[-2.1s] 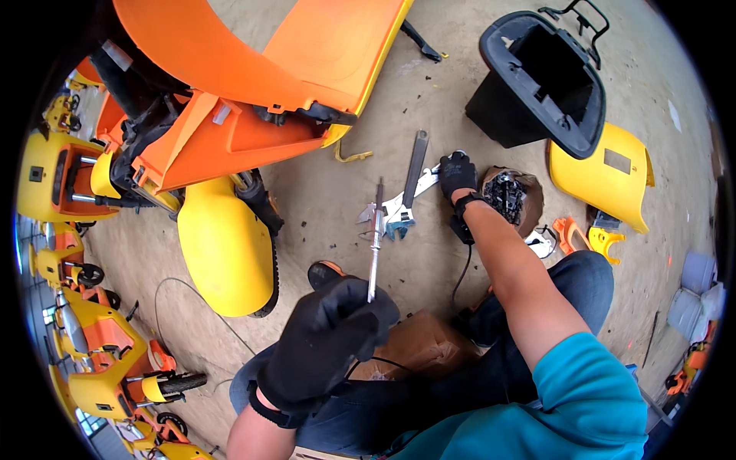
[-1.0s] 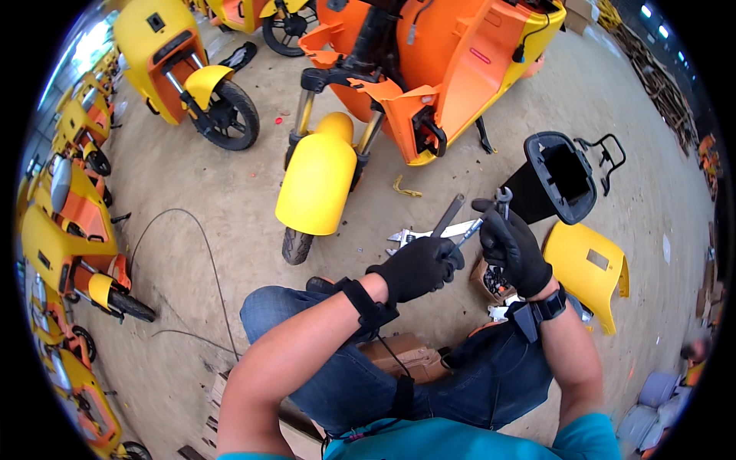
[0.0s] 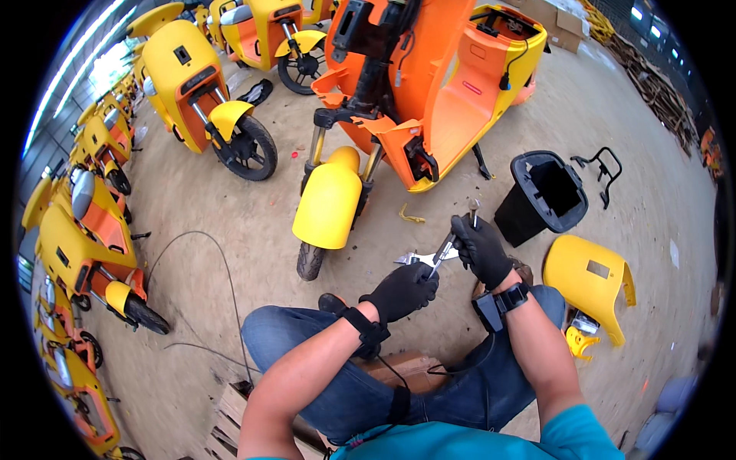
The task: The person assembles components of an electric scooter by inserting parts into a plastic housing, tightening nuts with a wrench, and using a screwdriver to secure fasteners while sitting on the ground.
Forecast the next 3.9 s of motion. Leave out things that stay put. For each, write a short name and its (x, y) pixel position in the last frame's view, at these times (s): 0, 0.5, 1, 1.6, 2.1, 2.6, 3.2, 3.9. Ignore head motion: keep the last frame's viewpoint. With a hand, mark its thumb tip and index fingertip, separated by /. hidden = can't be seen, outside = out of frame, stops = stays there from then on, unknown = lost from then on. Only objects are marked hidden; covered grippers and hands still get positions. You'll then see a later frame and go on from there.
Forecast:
long metal screwdriver shaft: (443, 255) (429, 258) (428, 264) hidden hidden hidden (223, 345) (230, 339)
small open-ended wrench: (474, 221) (456, 225) (469, 213) (443, 166) (393, 162) (332, 161) hidden hidden
left hand: (438, 282)/(437, 287) (426, 290)/(425, 294) (416, 278)/(416, 286) (441, 314)/(436, 318) (412, 299)/(407, 300) (371, 297)/(375, 298) (218, 357)/(219, 362) (221, 350)/(226, 358)
right hand: (457, 218)/(456, 234) (441, 223)/(440, 238) (457, 217)/(455, 223) (436, 176)/(443, 165) (460, 191)/(462, 186) (336, 166)/(332, 161) (359, 150)/(364, 150) (352, 157)/(361, 155)

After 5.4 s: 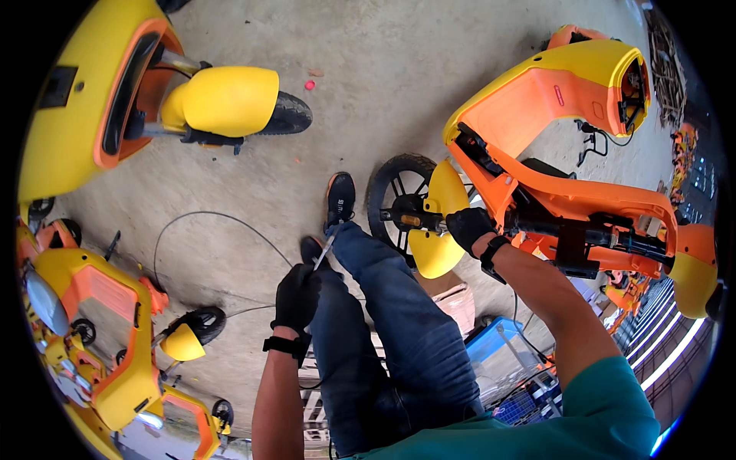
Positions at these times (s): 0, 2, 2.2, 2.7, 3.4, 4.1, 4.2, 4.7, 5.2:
long metal screwdriver shaft: (323, 253) (376, 193) (377, 180) (423, 143) (436, 142) (441, 144) stops
small open-ended wrench: hidden (378, 220) (378, 200) (411, 164) (424, 163) (430, 161) stops
left hand: (315, 277)/(316, 279) (376, 207)/(373, 208) (382, 176)/(378, 182) (428, 145)/(425, 151) (438, 145)/(434, 147) (445, 147)/(436, 147) (444, 146)/(436, 146) (445, 147)/(438, 148) (444, 145)/(443, 151)
right hand: (456, 225)/(456, 224) (373, 219)/(369, 213) (368, 197)/(365, 194) (408, 159)/(401, 156) (416, 157)/(419, 157) (424, 159)/(424, 156) (423, 159)/(424, 156) (421, 159)/(423, 158) (424, 161)/(431, 159)

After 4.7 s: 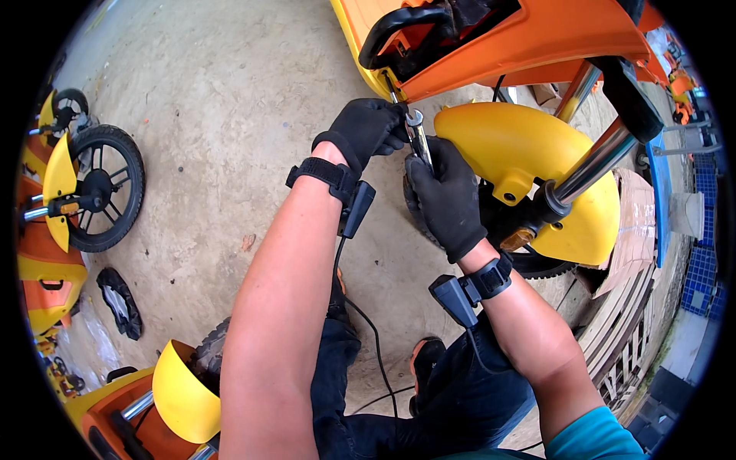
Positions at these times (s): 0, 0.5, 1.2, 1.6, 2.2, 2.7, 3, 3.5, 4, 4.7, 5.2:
long metal screwdriver shaft: (399, 109) (400, 103) (406, 113) (407, 115) (408, 114) (413, 112) (414, 110) stops
small open-ended wrench: (423, 148) (426, 147) (434, 156) (445, 192) (444, 182) (471, 139) (470, 126) (456, 120) (445, 119) (470, 117) (482, 133)
left hand: (410, 110)/(409, 123) (405, 110)/(418, 115) (420, 109)/(420, 118) (420, 108)/(419, 117) (419, 108)/(422, 115) (424, 107)/(424, 118) (426, 106)/(426, 117) (425, 105)/(426, 119) (424, 104)/(426, 118) (425, 102)/(425, 117) (422, 97)/(430, 106)
right hand: (413, 163)/(416, 156) (419, 160)/(422, 145) (427, 168)/(432, 157) (446, 194)/(434, 193) (446, 189)/(440, 179) (476, 133)/(470, 130) (468, 119)/(468, 126) (454, 135)/(448, 116) (441, 149)/(433, 125) (468, 142)/(458, 111) (488, 131)/(482, 126)

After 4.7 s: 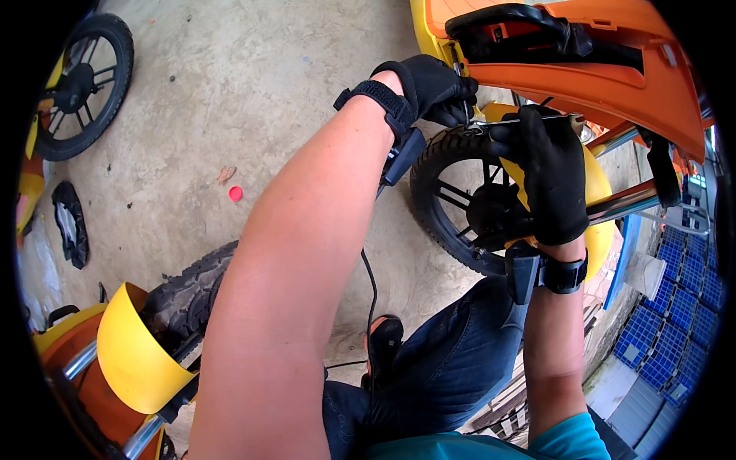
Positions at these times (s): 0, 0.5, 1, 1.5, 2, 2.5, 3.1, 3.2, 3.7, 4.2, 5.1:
small open-ended wrench: (523, 121) (533, 139) (528, 156) (488, 185) (449, 183) (438, 136) (444, 132) (442, 135) (457, 132) (448, 175) (517, 129)
left hand: (477, 88)/(466, 101) (478, 82)/(477, 94) (482, 82)/(478, 97) (485, 83)/(481, 98) (479, 78)/(478, 96) (477, 84)/(475, 97) (477, 84)/(475, 94) (478, 83)/(474, 95) (474, 86)/(470, 94) (472, 80)/(473, 92) (476, 85)/(470, 98)
right hand: (513, 141)/(515, 110) (543, 141)/(533, 133) (522, 160)/(530, 142) (458, 210)/(480, 157) (454, 187)/(452, 165) (432, 147)/(423, 129) (439, 142)/(435, 124) (442, 140)/(436, 125) (446, 140)/(440, 130) (448, 185)/(445, 178) (550, 151)/(527, 118)

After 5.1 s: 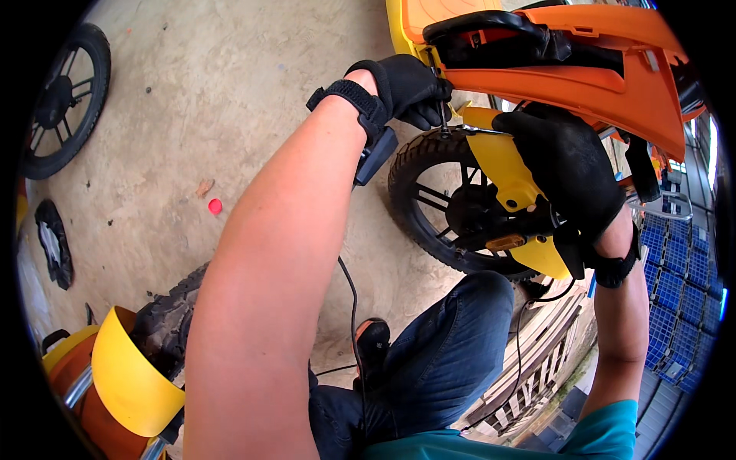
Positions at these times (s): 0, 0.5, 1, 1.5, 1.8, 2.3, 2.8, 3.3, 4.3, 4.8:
small open-ended wrench: (495, 132) (483, 129) (497, 127) (496, 163) (495, 165) (492, 162) (490, 172) (480, 180) (450, 164) (484, 183)
left hand: (453, 89)/(447, 102) (451, 88)/(447, 100) (446, 85)/(448, 97) (451, 86)/(448, 98) (453, 86)/(449, 97) (453, 86)/(449, 97) (453, 86)/(447, 95) (452, 87)/(448, 96) (443, 105)/(444, 116) (452, 111)/(452, 124)
right hand: (528, 153)/(505, 122) (522, 147)/(495, 120) (518, 160)/(506, 123) (511, 186)/(489, 154) (511, 185)/(488, 152) (504, 182)/(484, 153) (498, 171)/(477, 153) (476, 172)/(456, 160) (467, 128)/(435, 140) (483, 164)/(458, 159)

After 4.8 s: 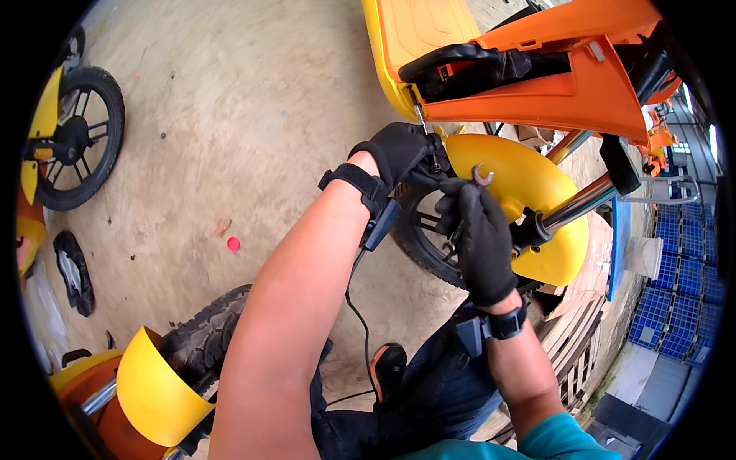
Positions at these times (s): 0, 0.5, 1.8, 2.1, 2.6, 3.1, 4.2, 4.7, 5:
long metal screwdriver shaft: (425, 129) (430, 107) (436, 101) (436, 101) (425, 128) (414, 133) (419, 119) (421, 117) hidden
small open-ended wrench: (469, 205) (411, 67) hidden hidden (472, 213) (413, 227) (441, 122) (429, 110) (393, 98)
left hand: (438, 141)/(440, 153) (459, 139)/(457, 142) (472, 149)/(469, 145) (469, 153)/(465, 146) (433, 155)/(436, 154) (424, 136)/(424, 139) (423, 146)/(430, 149) (423, 143)/(427, 149) (433, 145)/(434, 144)
right hand: (466, 187)/(444, 186) (406, 68)/(404, 58) (380, 89)/(392, 93) (344, 86)/(337, 84) (484, 190)/(483, 167) (429, 197)/(413, 191) (450, 125)/(447, 111) (430, 112)/(434, 95) (396, 109)/(395, 91)

